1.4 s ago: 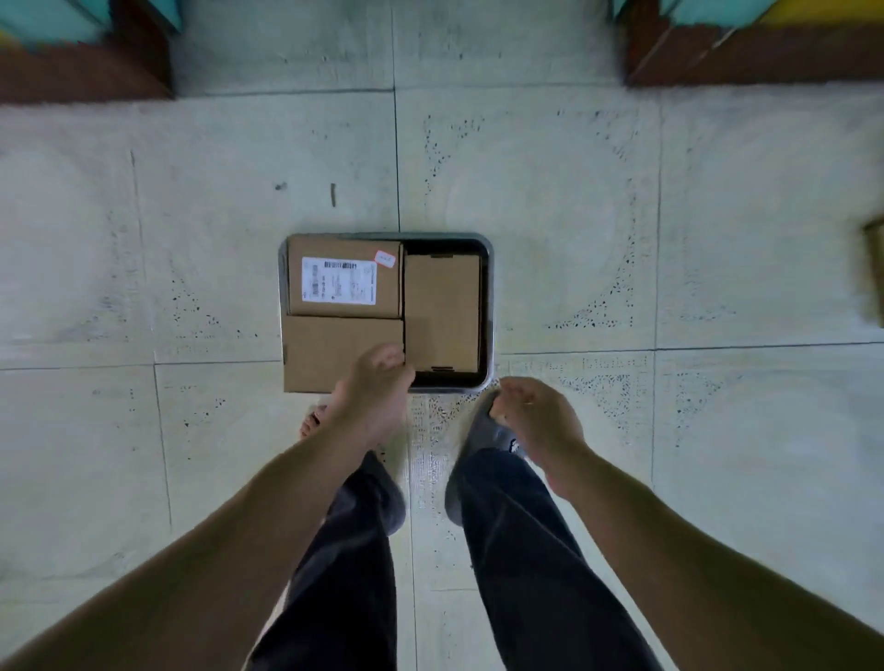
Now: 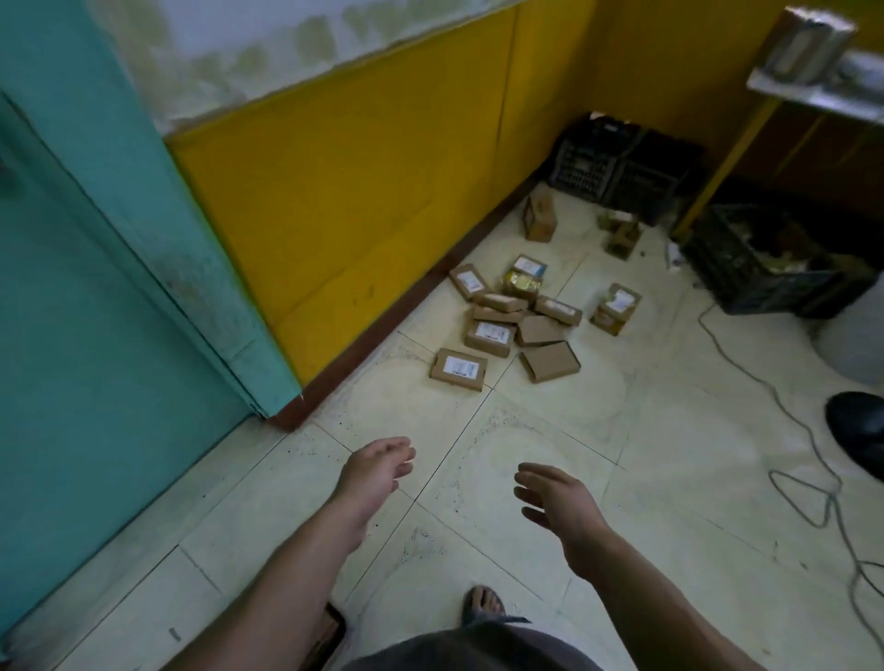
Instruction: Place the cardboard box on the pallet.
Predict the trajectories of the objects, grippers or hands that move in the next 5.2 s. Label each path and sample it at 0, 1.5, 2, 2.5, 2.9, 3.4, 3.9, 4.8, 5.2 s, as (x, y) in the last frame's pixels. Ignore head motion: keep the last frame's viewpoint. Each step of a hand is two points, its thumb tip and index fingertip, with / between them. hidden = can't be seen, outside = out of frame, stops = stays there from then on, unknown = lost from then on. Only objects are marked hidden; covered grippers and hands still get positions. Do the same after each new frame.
flat cardboard box with white label: (459, 368) (459, 368) (459, 368) (460, 368) (464, 364) (483, 326) (495, 272) (497, 255) (513, 300)
left hand: (403, 447)/(411, 439) (455, 290)/(456, 294) (448, 339)/(446, 342) (441, 360)/(438, 364) (444, 358)/(444, 361) (458, 321)/(455, 318) (464, 272)/(463, 264) (479, 286)/(459, 273) (528, 337)/(500, 328)
right hand: (525, 478)/(515, 469) (517, 302)/(514, 304) (487, 350)/(491, 355) (478, 372)/(477, 374) (486, 369)/(482, 365) (508, 327)/(508, 327) (533, 270)/(528, 268) (551, 234)/(540, 225) (562, 267)/(555, 257)

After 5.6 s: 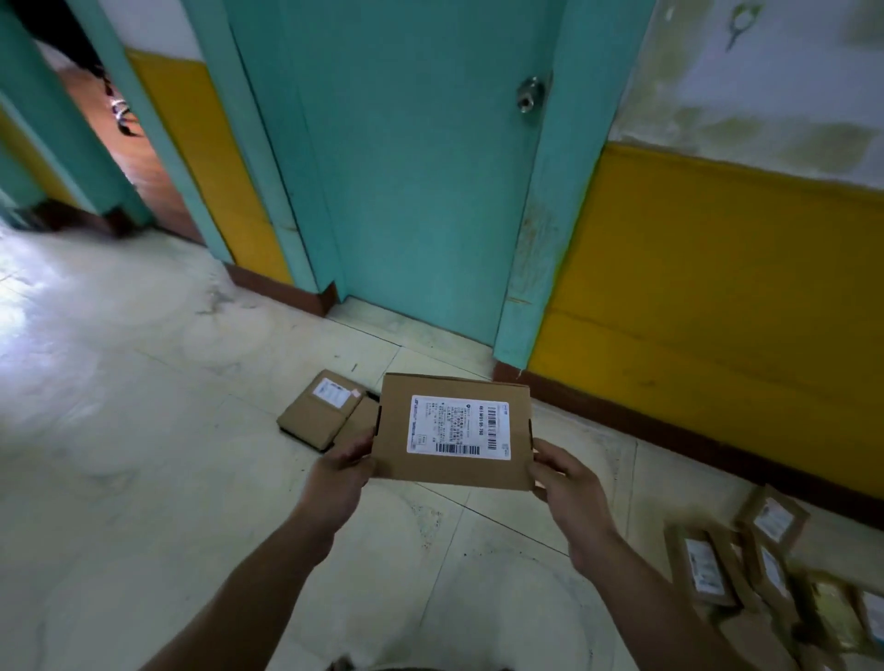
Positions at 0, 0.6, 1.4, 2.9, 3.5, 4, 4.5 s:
flat cardboard box with white label: (454, 430) (199, 394) (202, 257) (320, 370) (319, 375) (309, 361) (309, 361)
left hand: (374, 467)/(395, 432) (132, 434)/(149, 397) (158, 278)/(175, 264) (298, 377)/(308, 374) (298, 383)/(307, 381) (289, 369)/(295, 369) (261, 312)/(268, 308)
right hand: (529, 457)/(521, 432) (283, 410)/(279, 392) (249, 284)/(255, 275) (341, 401)/(342, 394) (337, 408)/(346, 403) (331, 397)/(336, 397) (302, 349)/(301, 344)

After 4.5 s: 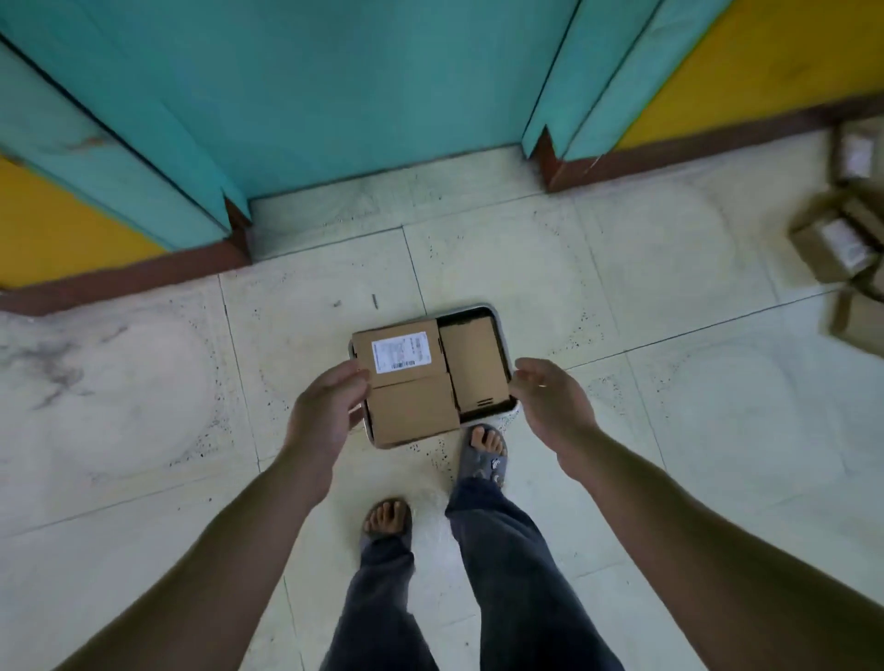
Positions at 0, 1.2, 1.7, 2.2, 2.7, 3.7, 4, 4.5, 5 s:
plain flat cardboard box: (860, 322) (860, 322) (860, 322) (860, 322) (860, 322) (860, 322) (860, 322) (863, 328) outside
left hand: (365, 378)/(372, 360) outside outside outside outside outside outside (873, 319)/(844, 311) outside/(883, 315)
right hand: (521, 381)/(505, 371) outside outside outside outside outside outside outside outside

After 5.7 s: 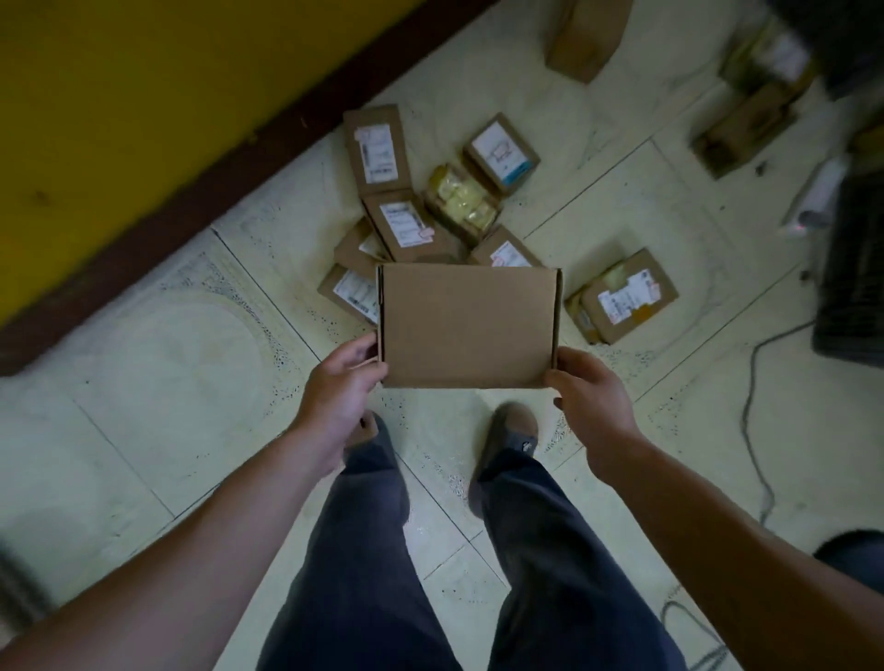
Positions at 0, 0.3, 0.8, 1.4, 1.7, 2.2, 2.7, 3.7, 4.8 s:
plain flat cardboard box: (468, 327) (431, 284) (249, 119) hidden hidden hidden outside outside outside
left hand: (384, 361)/(373, 324) (279, 343)/(275, 290) outside unknown
right hand: (552, 375)/(545, 346) (571, 361)/(564, 314) (759, 254)/(710, 103) unknown

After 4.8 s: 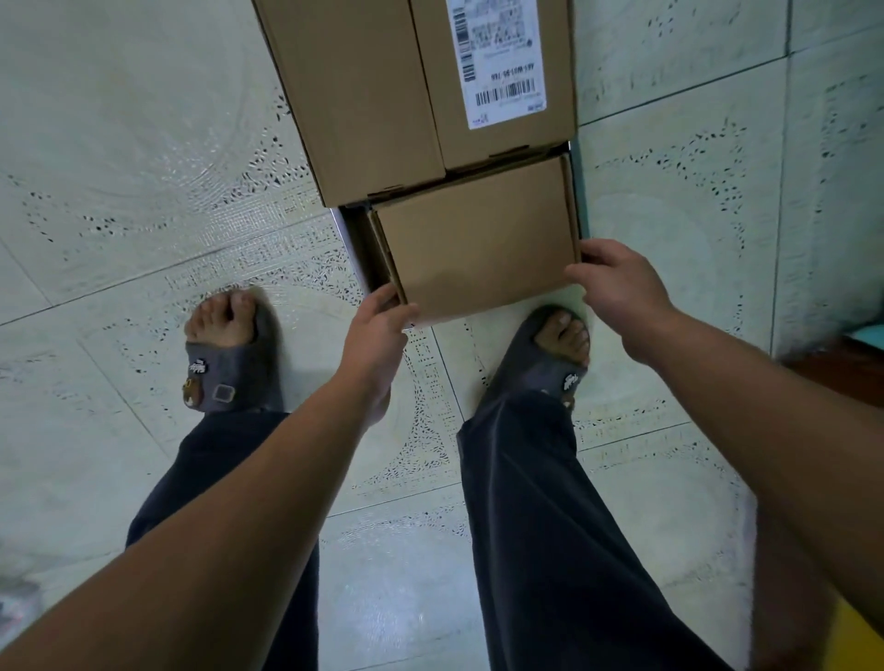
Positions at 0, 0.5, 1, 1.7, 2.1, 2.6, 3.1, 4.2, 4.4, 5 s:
plain flat cardboard box: (478, 238) (472, 233) (488, 273) (488, 273) (488, 273) (488, 273) (488, 273) hidden hidden hidden
left hand: (417, 315)/(399, 290) (412, 302)/(394, 281) (386, 299)/(381, 273) unknown
right hand: (567, 264)/(575, 238) (566, 263)/(575, 234) (587, 285)/(594, 250) unknown

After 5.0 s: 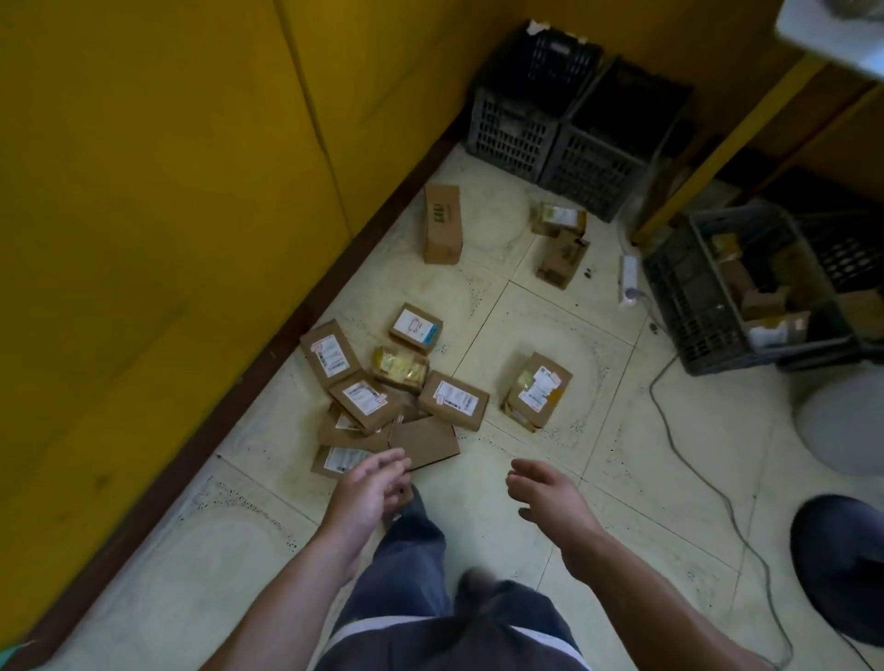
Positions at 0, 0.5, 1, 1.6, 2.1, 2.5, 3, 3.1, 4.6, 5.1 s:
cardboard box with white label and red sticker: (454, 400) (454, 400) (454, 400) (455, 395) (467, 390) (462, 338) (436, 272) (429, 261) outside outside
left hand: (399, 459)/(408, 449) (408, 374)/(415, 368) (427, 391)/(420, 387) (431, 397)/(431, 394) (429, 394)/(431, 391) (417, 351)/(418, 348) (361, 305)/(361, 300) (348, 300)/(348, 294) outside unknown
right hand: (508, 479)/(508, 458) (486, 395)/(484, 390) (479, 417)/(481, 416) (474, 419)/(472, 416) (500, 406)/(501, 401) (507, 352)/(508, 345) (507, 288)/(509, 277) (505, 275)/(505, 260) (433, 584)/(397, 577) outside

